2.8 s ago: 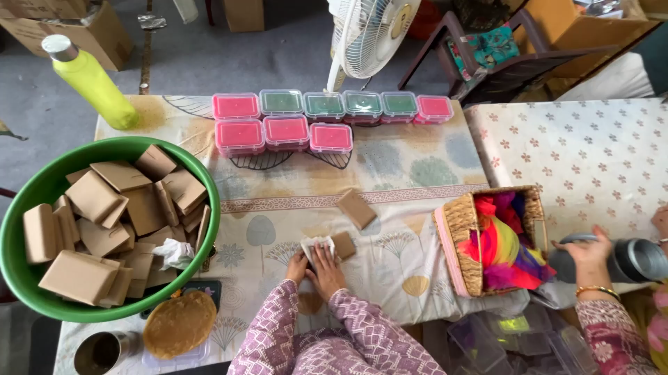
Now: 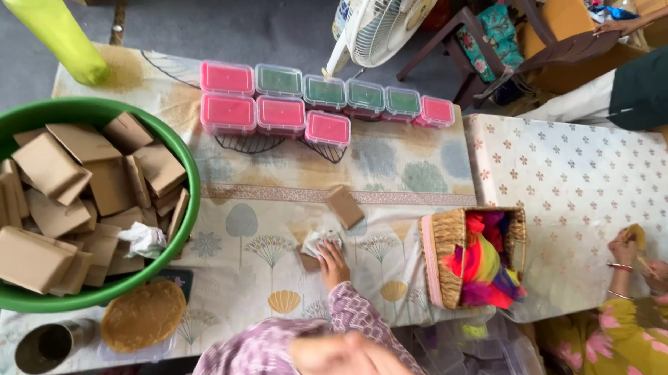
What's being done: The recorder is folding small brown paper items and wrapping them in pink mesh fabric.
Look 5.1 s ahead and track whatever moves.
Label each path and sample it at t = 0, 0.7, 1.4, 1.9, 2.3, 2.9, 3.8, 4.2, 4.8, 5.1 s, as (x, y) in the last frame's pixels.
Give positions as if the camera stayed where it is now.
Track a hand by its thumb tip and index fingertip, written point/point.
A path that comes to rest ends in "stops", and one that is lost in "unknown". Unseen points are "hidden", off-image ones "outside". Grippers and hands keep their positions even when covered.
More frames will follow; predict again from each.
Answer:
small folded brown paper packet: (316, 256) (311, 248) (263, 216) stops
small folded brown paper packet: (343, 206) (338, 205) (317, 250) (313, 249) (291, 249) (303, 244) (295, 237) (297, 245) (306, 247) (308, 249)
white wiping cloth: (323, 243) (342, 206) (334, 267) (334, 229) (318, 238) (289, 253) (307, 231) (297, 241) (318, 233) (295, 248)
left hand: (341, 352)/(383, 358) (298, 264)/(296, 231) (301, 246)/(291, 222) (305, 254)/(293, 242) (290, 250)/(288, 244) (276, 242)/(281, 243) (278, 242)/(286, 249) (281, 244)/(290, 248) stops
right hand: (320, 253)/(320, 240) (328, 221)/(349, 197) (330, 249)/(318, 246) (332, 228)/(336, 220) (308, 247)/(308, 233) (267, 276)/(279, 246) (282, 254)/(309, 220) (293, 256)/(290, 237) (320, 240)/(322, 228) (277, 269)/(292, 239)

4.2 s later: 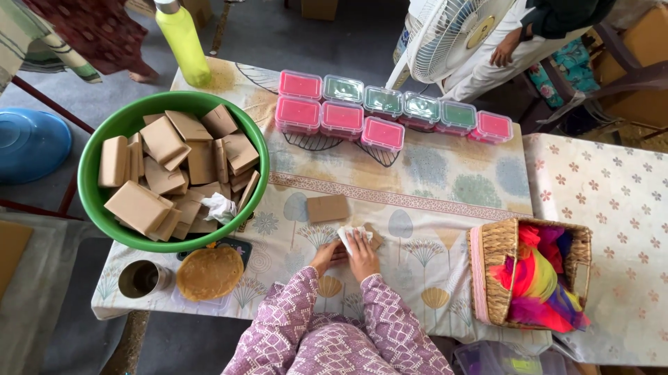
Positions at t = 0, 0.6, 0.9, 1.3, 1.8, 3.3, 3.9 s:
white wiping cloth: (354, 236) (374, 231) (352, 240) (357, 240) (366, 233) (363, 241) (353, 238)
right hand: (349, 251)/(348, 232) (375, 239)/(378, 227) (334, 257)/(350, 232) (330, 263)/(351, 235) (337, 253)/(361, 226) (359, 252)/(356, 234) (334, 256)/(344, 233)

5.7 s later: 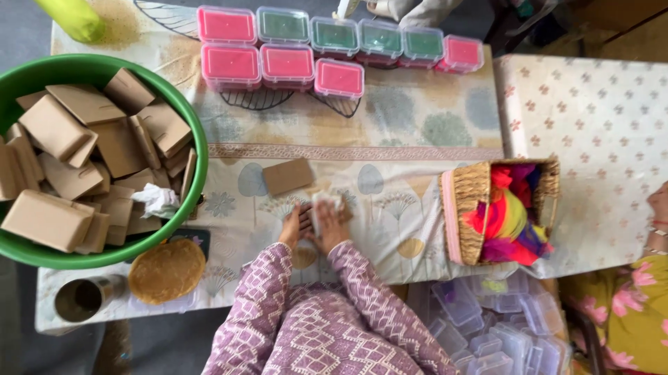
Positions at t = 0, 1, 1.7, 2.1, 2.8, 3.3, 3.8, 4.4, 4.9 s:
small folded brown paper packet: (330, 213) (337, 208) (329, 211) (327, 211) (329, 210) (333, 201) (333, 199) (324, 206) (338, 199)
white wiping cloth: (327, 204) (363, 202) (342, 192) (336, 199) (338, 202) (363, 201) (330, 200) (327, 202) (364, 201)
left hand: (299, 204)/(311, 205) (317, 202)/(322, 197) (309, 206)/(316, 206) (309, 206)/(316, 205) (305, 203)/(317, 202) (302, 199)/(315, 202) (303, 203)/(313, 204) (294, 200)/(311, 207) (303, 200)/(309, 197)
right hand: (303, 235)/(316, 203) (349, 198)/(357, 193) (318, 210)/(335, 183) (310, 229)/(326, 195) (318, 224)/(336, 193) (352, 196)/(359, 190) (313, 220)/(322, 194) (306, 222)/(318, 194) (355, 198)/(360, 190)

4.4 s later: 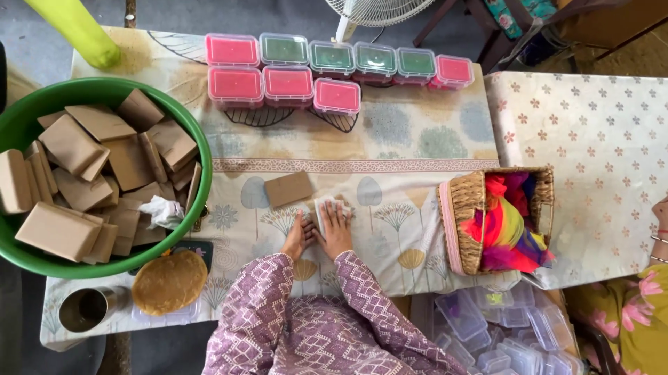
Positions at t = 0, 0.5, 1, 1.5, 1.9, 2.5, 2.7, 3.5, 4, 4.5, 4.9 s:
small folded brown paper packet: (329, 215) (342, 208) (339, 216) (343, 217) (345, 215) (342, 217) (342, 215) (340, 217) (351, 208) (334, 218) (336, 216)
white wiping cloth: (331, 210) (367, 209) (336, 211) (344, 211) (345, 209) (368, 208) (339, 209) (341, 211) (376, 215) (345, 209) (350, 205)
left hand: (300, 210)/(316, 217) (308, 209)/(314, 207) (318, 217)/(320, 214) (317, 217)/(321, 219) (310, 211)/(324, 217) (323, 218)/(323, 217) (320, 218)/(324, 219) (313, 213)/(321, 218) (309, 209)/(321, 210) (319, 217)/(319, 214) (312, 213)/(318, 215)
right hand: (311, 230)/(322, 203) (357, 206)/(363, 198) (335, 223)/(335, 204) (319, 233)/(337, 204) (338, 228)/(340, 202) (359, 212)/(365, 206) (336, 223)/(334, 204) (317, 235)/(332, 204) (362, 205)/(367, 200) (336, 222)/(344, 203) (321, 229)/(344, 196)

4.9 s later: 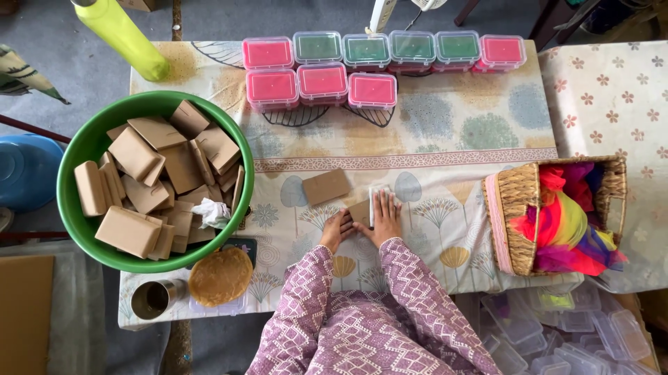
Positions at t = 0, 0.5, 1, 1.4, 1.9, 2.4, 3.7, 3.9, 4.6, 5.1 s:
white wiping cloth: (381, 201) (372, 203) (391, 206) (373, 198) (364, 208) (364, 205) (384, 208) (372, 205) (363, 210) (362, 208)
right hand: (352, 225)/(376, 192) (375, 212)/(371, 197) (386, 208)/(390, 197) (349, 223)/(366, 193) (339, 239)/(353, 204) (347, 231)/(353, 201) (385, 220)/(385, 203) (370, 218)/(372, 202) (350, 228)/(357, 205) (367, 223)/(357, 206)

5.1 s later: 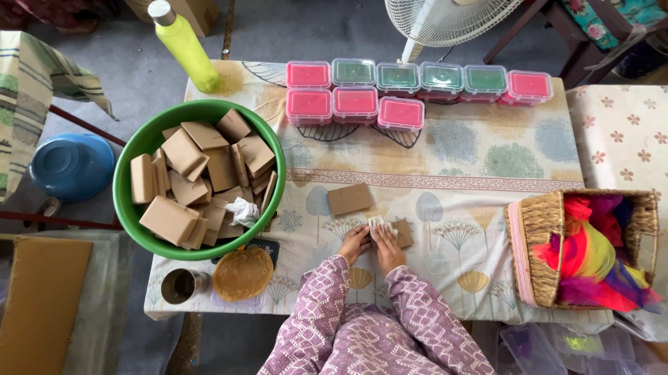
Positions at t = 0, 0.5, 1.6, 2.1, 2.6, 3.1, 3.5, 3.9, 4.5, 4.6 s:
white wiping cloth: (381, 227) (381, 226) (401, 230) (421, 218) (403, 226) (389, 230) (394, 228) (385, 229) (404, 227) (397, 230)
right hand: (384, 243)/(376, 225) (360, 251)/(376, 223) (382, 243)/(390, 222) (419, 225)/(414, 213) (385, 241)/(394, 219) (390, 246)/(383, 228) (370, 247)/(385, 222) (381, 248)/(375, 226) (400, 237)/(398, 225) (388, 242)/(386, 227)

